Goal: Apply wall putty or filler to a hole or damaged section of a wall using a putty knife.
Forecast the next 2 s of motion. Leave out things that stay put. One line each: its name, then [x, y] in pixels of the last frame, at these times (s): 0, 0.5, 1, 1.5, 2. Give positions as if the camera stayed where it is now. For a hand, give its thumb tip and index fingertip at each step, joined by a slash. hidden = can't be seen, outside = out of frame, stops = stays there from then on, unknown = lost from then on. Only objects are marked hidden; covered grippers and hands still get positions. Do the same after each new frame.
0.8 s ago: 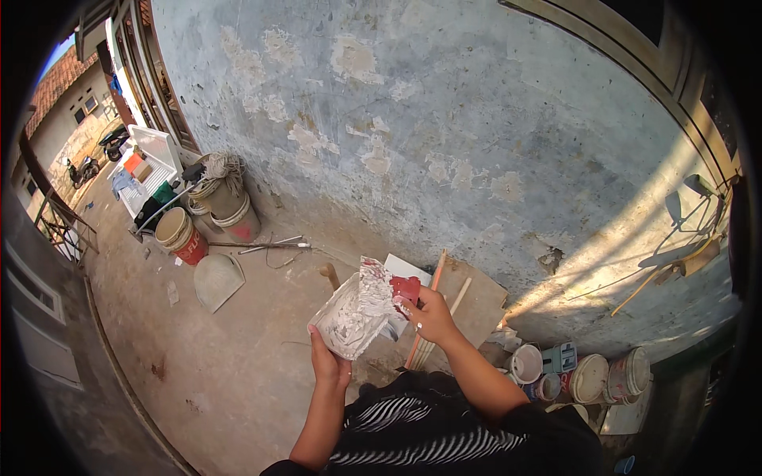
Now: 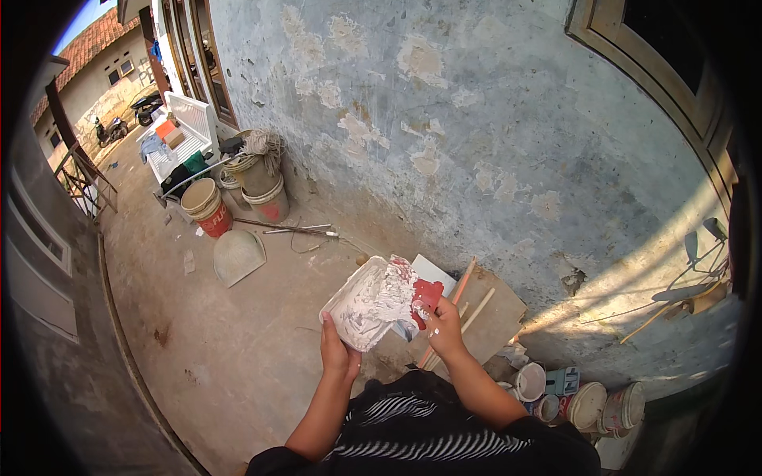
square plastic tub of white putty: [363, 306] [346, 317] [283, 340] [233, 354] [190, 266]
red putty knife: [416, 297] [377, 302] [301, 320] [240, 323] [204, 237]
left hand: [323, 312]/[344, 299] [305, 325]/[323, 311] [248, 359]/[263, 344] [210, 380]/[221, 361] [166, 285]/[180, 276]
right hand: [416, 303]/[412, 297] [382, 315]/[380, 305] [302, 330]/[297, 319] [245, 316]/[243, 314] [209, 230]/[214, 229]

